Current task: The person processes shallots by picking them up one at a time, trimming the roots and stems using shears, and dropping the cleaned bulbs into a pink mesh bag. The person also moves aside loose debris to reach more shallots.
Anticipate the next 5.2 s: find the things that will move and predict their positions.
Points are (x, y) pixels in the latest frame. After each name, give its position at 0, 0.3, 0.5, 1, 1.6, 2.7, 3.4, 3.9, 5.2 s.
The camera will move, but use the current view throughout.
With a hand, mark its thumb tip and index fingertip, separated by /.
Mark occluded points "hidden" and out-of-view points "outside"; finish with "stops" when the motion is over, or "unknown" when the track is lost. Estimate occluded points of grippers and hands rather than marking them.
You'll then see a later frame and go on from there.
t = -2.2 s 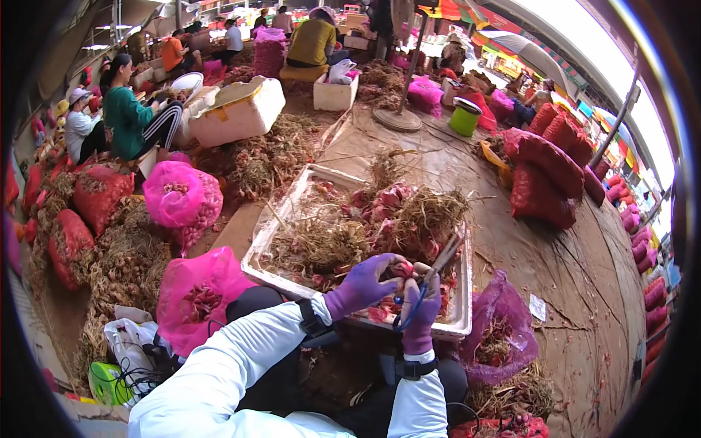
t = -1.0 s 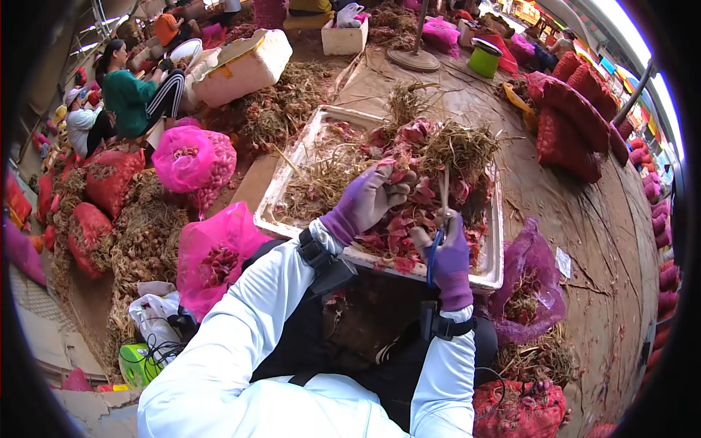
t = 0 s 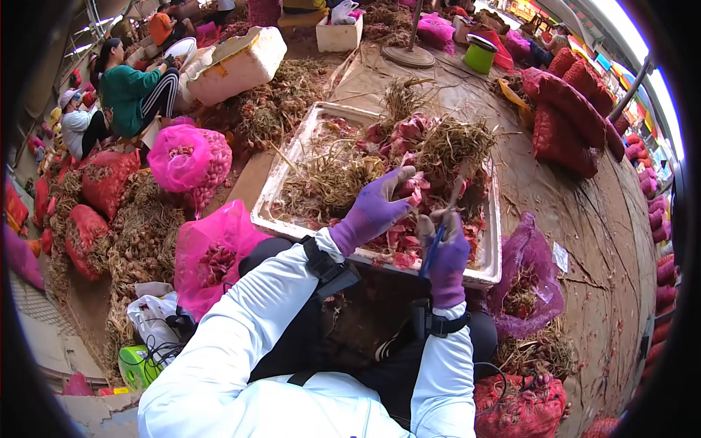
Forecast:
blue-handled shears: (444, 222) (458, 219) (463, 216) (468, 218) (456, 221) (410, 224) (423, 220) (429, 235) (371, 207)
red shallot: (413, 186) (426, 211) (419, 209) (420, 206) (407, 192) (395, 194) (236, 207) hidden hidden
left hand: (415, 198)/(414, 165) (423, 227)/(436, 195) (417, 228)/(430, 194) (425, 224)/(432, 185) (411, 187)/(417, 185) (398, 204)/(406, 191) (243, 195)/(252, 188) (244, 249)/(240, 247) (354, 114)/(366, 93)
right hand: (422, 226)/(428, 223) (438, 216)/(452, 206) (439, 211)/(456, 201) (447, 211)/(460, 203) (440, 217)/(447, 208) (386, 234)/(415, 210) (400, 220)/(417, 206) (412, 229)/(423, 217) (376, 196)/(354, 204)

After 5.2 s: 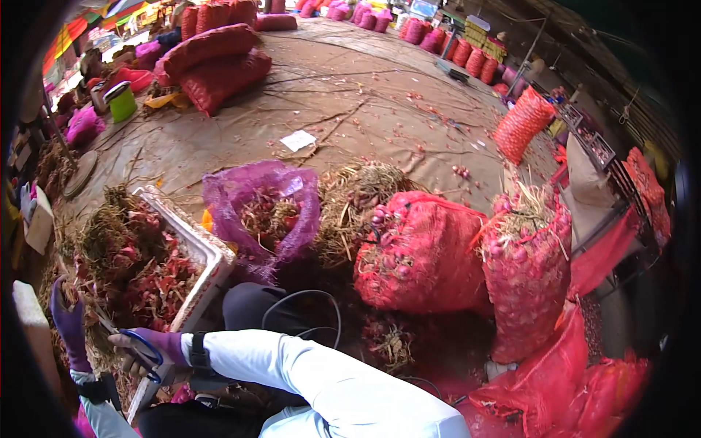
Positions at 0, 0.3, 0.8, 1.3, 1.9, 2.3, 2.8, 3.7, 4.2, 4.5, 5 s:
blue-handled shears: (123, 337) (140, 331) (119, 348) (125, 331) (154, 270) (147, 275) (139, 290) (148, 269) (136, 293) (141, 317) (144, 323)
red shallot: hidden hidden (72, 307) (75, 325) (131, 302) (125, 302) (110, 308) (142, 308) (104, 320) (102, 320) (114, 322)
left hand: (71, 295)/(60, 276) (86, 291)/(74, 272) (76, 307)/(72, 294) (74, 331)/(68, 307) (121, 299)/(122, 284) (126, 307)/(133, 302) (119, 313)/(121, 307) (144, 309)/(129, 289) (85, 325)/(104, 304) (84, 326)/(98, 302) (96, 317)/(115, 311)
right hand: (113, 331)/(119, 348) (126, 319)/(123, 338) (110, 335)/(114, 358) (113, 323)/(121, 338) (144, 289)/(140, 269) (135, 295)/(133, 279) (139, 312)/(131, 292) (138, 291)/(137, 270) (137, 317)/(127, 285) (148, 340)/(134, 305) (150, 344)/(146, 319)

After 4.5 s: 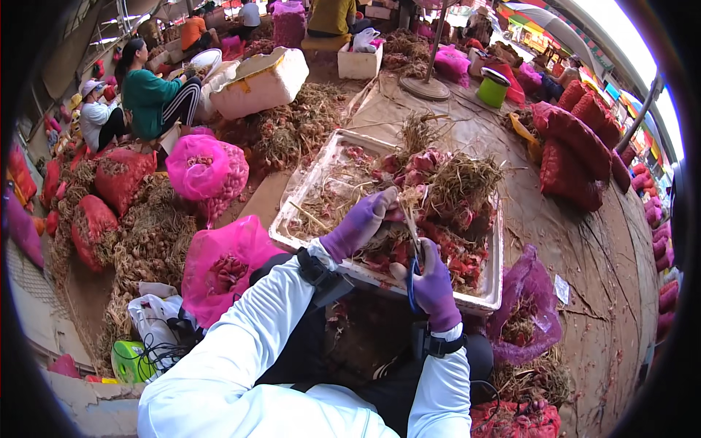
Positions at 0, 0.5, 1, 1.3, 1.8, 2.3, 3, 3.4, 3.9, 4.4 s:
blue-handled shears: (415, 252) (405, 253) (407, 255) (424, 252) (424, 256) (440, 243) (447, 244) (417, 245) (450, 250) (454, 242)
red shallot: (394, 208) (391, 219) (391, 229) (388, 223) (412, 219) (421, 243) (416, 225) (408, 227) (332, 192) hidden
left hand: (385, 190)/(401, 192) (388, 197)/(399, 215) (396, 196)/(404, 215) (391, 197)/(410, 212) (407, 206)/(421, 212) (419, 247)/(434, 240) (422, 240)/(424, 228) (412, 242)/(407, 232) (334, 197)/(334, 197) (243, 271)/(239, 261)
right hand: (395, 265)/(422, 240) (387, 264)/(409, 254) (398, 261)/(412, 252) (396, 262)/(426, 241) (407, 247)/(413, 244) (422, 245)/(434, 231) (425, 246)/(435, 235) (401, 257)/(423, 245) (435, 246)/(444, 233) (444, 236)/(448, 226)

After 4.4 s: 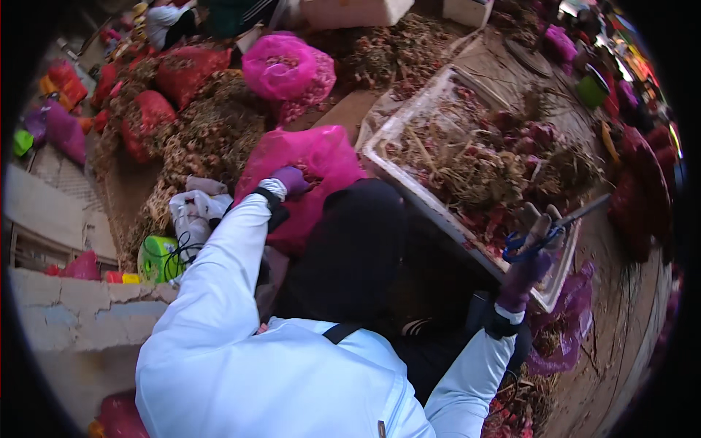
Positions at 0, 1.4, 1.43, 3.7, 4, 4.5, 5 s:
blue-handled shears: (551, 229) (526, 215) (527, 216) (484, 203) (483, 193) (489, 197) (536, 207)
red shallot cluster: hidden hidden hidden (477, 103) (490, 115) (492, 138) (516, 182)
bunch of shallots with dried stems: (482, 177) (482, 177) (482, 177) (510, 154) (525, 162) (536, 161) (536, 161)
left hand: (311, 181)/(309, 170) (505, 140)/(504, 127) (505, 147)/(501, 135) (478, 107)/(482, 102) (493, 116)/(499, 110) (501, 130)/(505, 133) (506, 204)/(528, 174)
right hand: (546, 219)/(549, 209) (519, 196)/(516, 195) (520, 195)/(517, 194) (516, 193)/(457, 193) (513, 194)/(452, 179) (522, 183)/(469, 176) (519, 194)/(535, 182)

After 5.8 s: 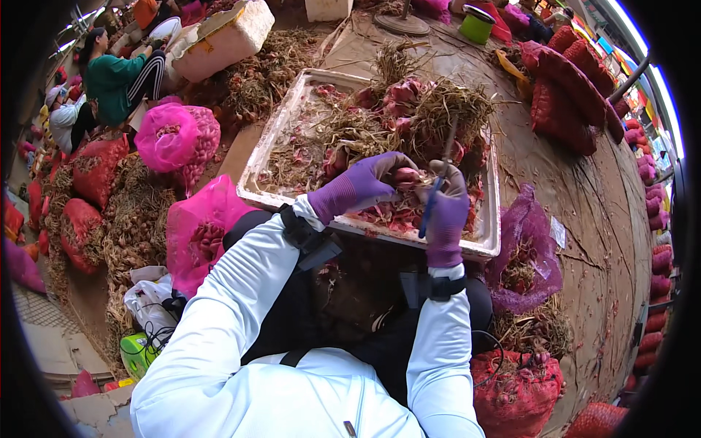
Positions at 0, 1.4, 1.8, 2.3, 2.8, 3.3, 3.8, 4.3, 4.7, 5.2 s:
blue-handled shears: (438, 183) (436, 183) (469, 184) (445, 179) (456, 180) (454, 180) (458, 185) (452, 185) (442, 181) (478, 187)
red shallot cluster: (406, 178) (401, 177) (390, 162) (417, 178) (426, 184) (423, 181) (426, 183) (425, 182) (422, 183) (418, 188)
left hand: (395, 198)/(418, 171) (396, 194)/(416, 169) (397, 178)/(400, 163) (402, 192)/(411, 181) (407, 203)/(416, 194) (407, 203)/(415, 193) (407, 205)/(418, 195) (407, 201)/(418, 192) (411, 199)/(421, 189) (396, 203)/(407, 195)
right hand: (422, 183)/(433, 166) (415, 194)/(429, 165) (446, 180)/(457, 173) (420, 182)/(440, 160) (428, 184)/(446, 165) (431, 183)/(447, 164) (430, 184)/(450, 164) (438, 184)/(454, 166) (424, 189)/(443, 168) (456, 181)/(471, 168)

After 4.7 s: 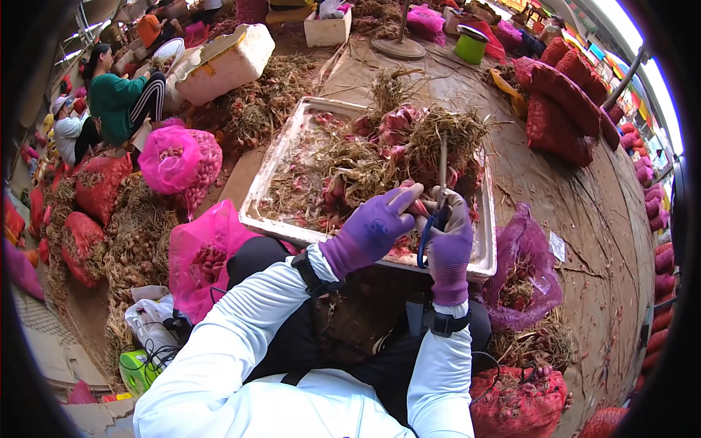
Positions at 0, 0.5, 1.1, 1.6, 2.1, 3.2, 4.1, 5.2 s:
blue-handled shears: (437, 205) (472, 209) (465, 209) (446, 210) (464, 210) (458, 211) (450, 213) (433, 211)
red shallot cluster: (417, 208) (414, 213) (407, 211) (412, 218) (415, 208) (415, 194) (408, 195) (396, 199)
left hand: (407, 224)/(416, 213) (393, 227)/(403, 219) (393, 224)/(393, 221) (399, 230)/(413, 210) (394, 206)/(409, 193) (404, 208)/(409, 178) (405, 195)/(409, 192) (393, 181)/(390, 166)
right hand: (420, 213)/(437, 192) (451, 204)/(465, 191) (443, 210)/(455, 190) (428, 216)/(438, 198) (442, 213)/(451, 188) (432, 213)/(447, 193) (423, 217)/(442, 193) (407, 215)/(422, 196)

